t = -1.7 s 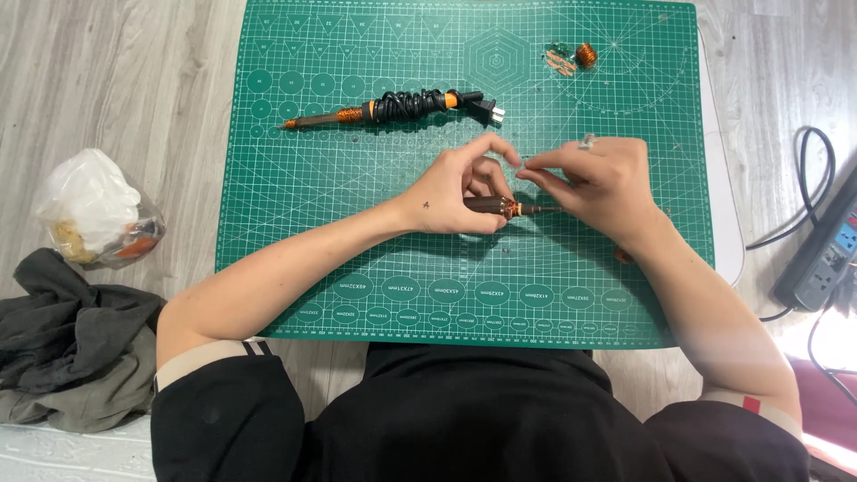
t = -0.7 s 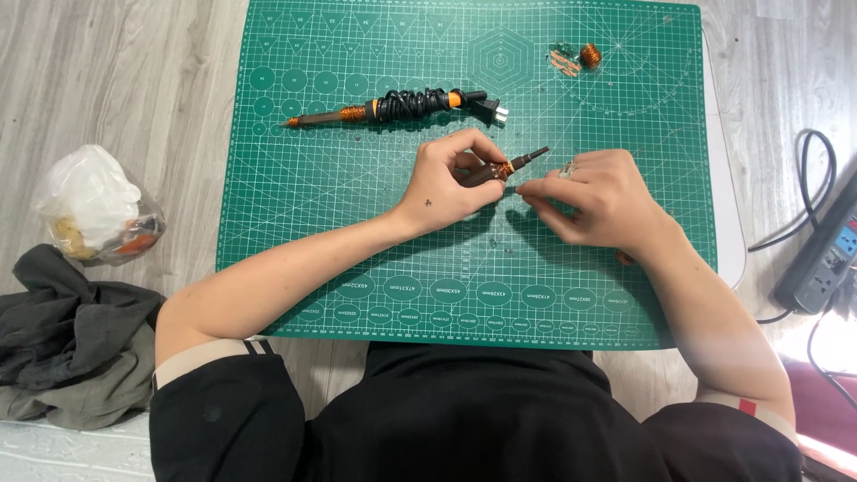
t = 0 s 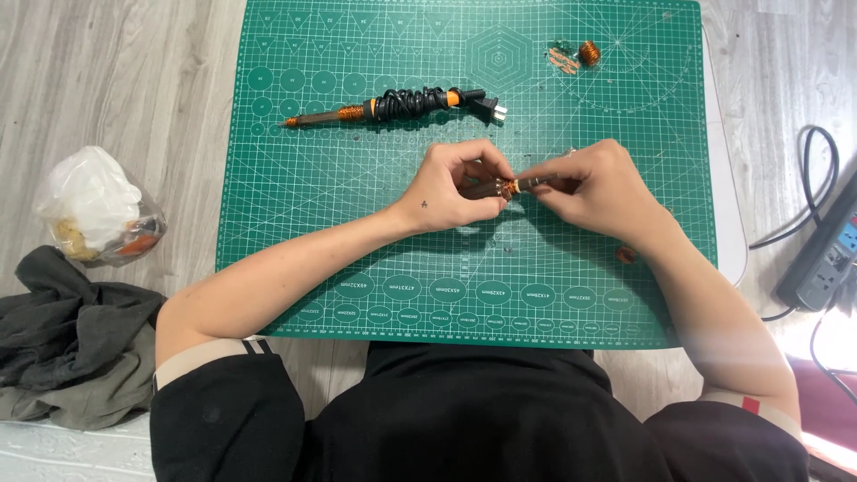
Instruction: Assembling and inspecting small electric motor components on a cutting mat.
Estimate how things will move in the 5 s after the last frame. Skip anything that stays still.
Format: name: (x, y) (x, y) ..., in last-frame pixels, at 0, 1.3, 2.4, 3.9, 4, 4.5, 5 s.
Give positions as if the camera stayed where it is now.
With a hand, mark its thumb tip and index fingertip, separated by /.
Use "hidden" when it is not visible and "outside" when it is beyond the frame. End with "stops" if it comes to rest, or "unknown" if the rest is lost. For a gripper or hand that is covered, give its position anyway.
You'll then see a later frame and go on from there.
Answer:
brown screwdriver with orange collar and copper winding: (503, 187) (496, 172) (501, 186) (495, 174) (495, 175) (496, 172) (503, 206)
left hand: (500, 199)/(511, 176) (505, 182)/(502, 162) (496, 198)/(503, 165) (499, 183)/(501, 165) (498, 182)/(500, 164) (494, 181)/(501, 161) (501, 215)/(516, 175)
right hand: (538, 187)/(520, 182) (514, 194)/(517, 196) (531, 186)/(528, 185) (525, 182)/(527, 193) (528, 179)/(524, 193) (541, 181)/(526, 187) (528, 171)/(531, 172)

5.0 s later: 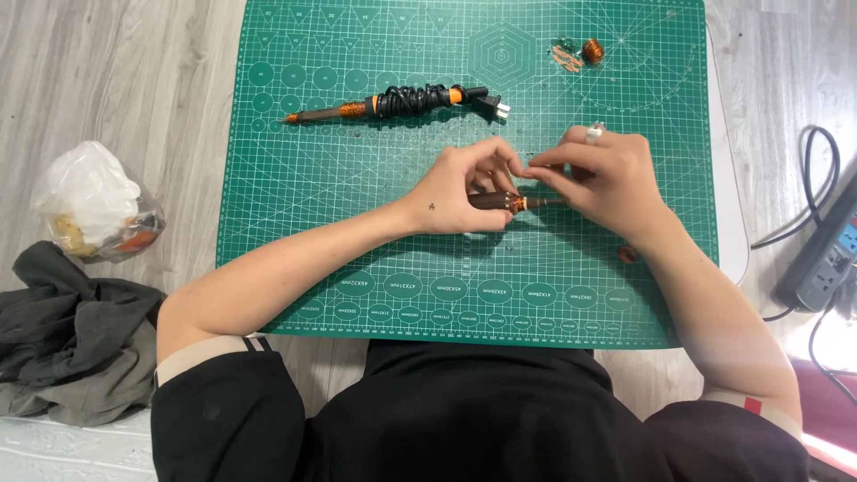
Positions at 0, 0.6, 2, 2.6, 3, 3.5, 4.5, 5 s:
brown screwdriver with orange collar and copper winding: (506, 202) (506, 197) (500, 160) (511, 217) (509, 213) (510, 206) (503, 190) (499, 177)
left hand: (504, 212)/(520, 171) (505, 208)/(517, 190) (496, 167)/(503, 150) (510, 227)/(523, 194) (509, 225)/(521, 182) (511, 220)/(523, 176) (510, 197)/(524, 178) (507, 183)/(512, 167)
right hand: (533, 167)/(535, 168) (545, 153)/(541, 157) (551, 164)/(527, 168) (544, 177)/(526, 177) (535, 175)/(522, 170) stops

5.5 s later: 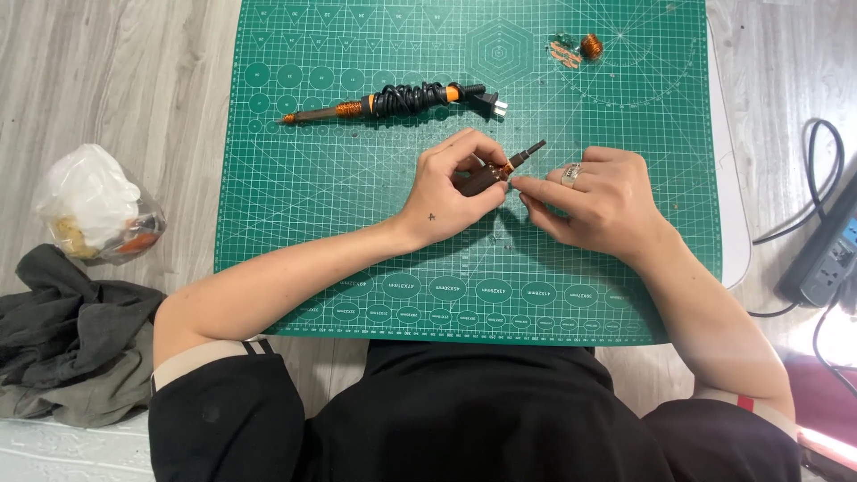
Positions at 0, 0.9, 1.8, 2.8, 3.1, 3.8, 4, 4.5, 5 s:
brown screwdriver with orange collar and copper winding: (497, 173) (499, 172) (474, 140) (458, 116) (445, 99) (476, 130) (480, 134) (496, 181) (505, 207)
left hand: (499, 181)/(504, 163) (501, 180)/(505, 163) (474, 137)/(482, 135) (457, 111)/(462, 110) (446, 97)/(445, 93) (482, 132)/(485, 125) (484, 136)/(487, 130) (502, 201)/(511, 174) (505, 225)/(522, 183)
right hand: (531, 184)/(520, 186) (530, 180)/(528, 183) (532, 169)/(516, 180) (602, 123)/(586, 136) (604, 124)/(588, 117) (522, 172)/(519, 136) (533, 161)/(511, 153) (532, 168)/(525, 171) (535, 162)/(533, 167)

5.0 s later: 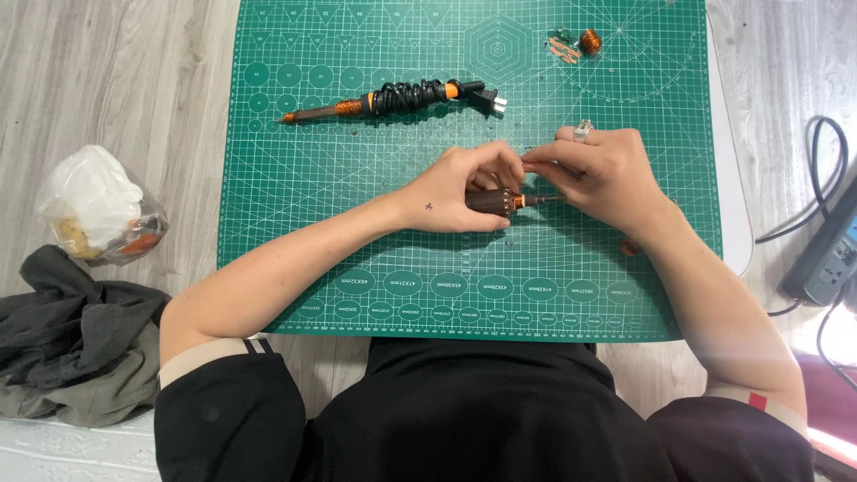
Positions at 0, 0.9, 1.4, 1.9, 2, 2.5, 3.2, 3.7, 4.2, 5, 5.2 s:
brown screwdriver with orange collar and copper winding: (503, 202) (496, 175) (498, 179) (503, 198) (502, 197) (496, 173) (496, 174) (504, 206) (490, 159) (506, 200) (506, 205)
left hand: (504, 220)/(521, 178) (504, 189)/(506, 162) (504, 191)/(507, 168) (506, 212)/(515, 189) (506, 214)/(518, 178) (502, 186)/(507, 162) (504, 190)/(506, 163) (517, 217)/(519, 200) (502, 172)/(497, 148) (511, 220)/(523, 170) (514, 221)/(525, 187)
right hand: (534, 157)/(532, 162) (526, 177)/(520, 180) (543, 176)/(529, 174) (537, 160)/(541, 162) (537, 164)/(539, 171) (529, 168)/(536, 178) (539, 172)/(526, 177) (544, 167)/(537, 164) (533, 174)/(520, 170) (541, 157)/(544, 162) (537, 163)/(540, 169)

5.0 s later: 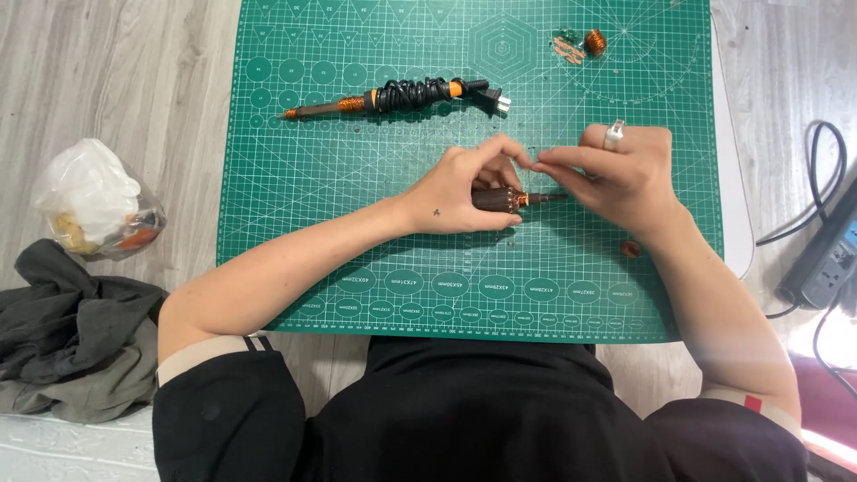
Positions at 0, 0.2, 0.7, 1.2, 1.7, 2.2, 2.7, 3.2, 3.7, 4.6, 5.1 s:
brown screwdriver with orange collar and copper winding: (509, 199) (509, 205) (500, 164) (505, 191) (509, 202) (500, 170) (504, 191) (506, 201) (509, 202) (507, 204) (504, 194)
left hand: (514, 219)/(526, 169) (516, 220)/(528, 187) (507, 177)/(508, 153) (518, 206)/(522, 182) (514, 219)/(526, 183) (510, 183)/(511, 159) (515, 204)/(522, 182) (511, 218)/(523, 184) (513, 216)/(526, 183) (513, 220)/(525, 189) (517, 211)/(518, 186)
right hand: (545, 156)/(548, 162) (541, 162)/(544, 168) (537, 162)/(536, 171) (543, 167)/(535, 171) (538, 164)/(544, 173) (534, 167)/(538, 178) (544, 176)/(531, 173) (536, 172)/(538, 178) stops

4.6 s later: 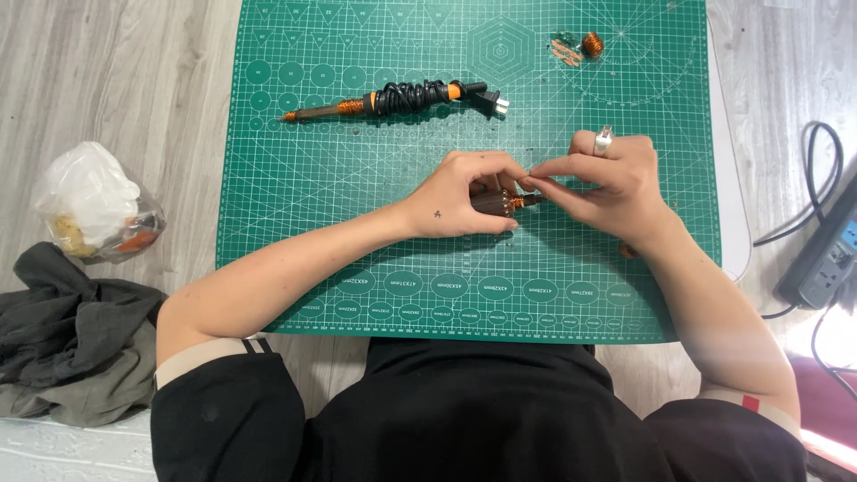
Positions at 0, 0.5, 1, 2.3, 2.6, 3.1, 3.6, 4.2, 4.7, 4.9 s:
brown screwdriver with orange collar and copper winding: (506, 204) (503, 194) (494, 163) (500, 186) (500, 171) (505, 198) (507, 204) (506, 197) (500, 172) (499, 171)
left hand: (512, 220)/(525, 189) (516, 211)/(517, 185) (507, 174)/(503, 149) (512, 198)/(513, 174) (512, 182)/(507, 160) (515, 207)/(515, 188) (515, 220)/(516, 195) (518, 208)/(518, 186) (509, 182)/(506, 163) (509, 181)/(506, 162)
right hand: (533, 173)/(538, 175) (533, 174)/(536, 180) (535, 173)/(527, 179) (528, 179)/(528, 185) (531, 175)/(524, 175) (535, 169)/(535, 166) (540, 162)/(537, 165) (540, 168)/(538, 173) (528, 175)/(525, 182) (528, 179)/(521, 185)

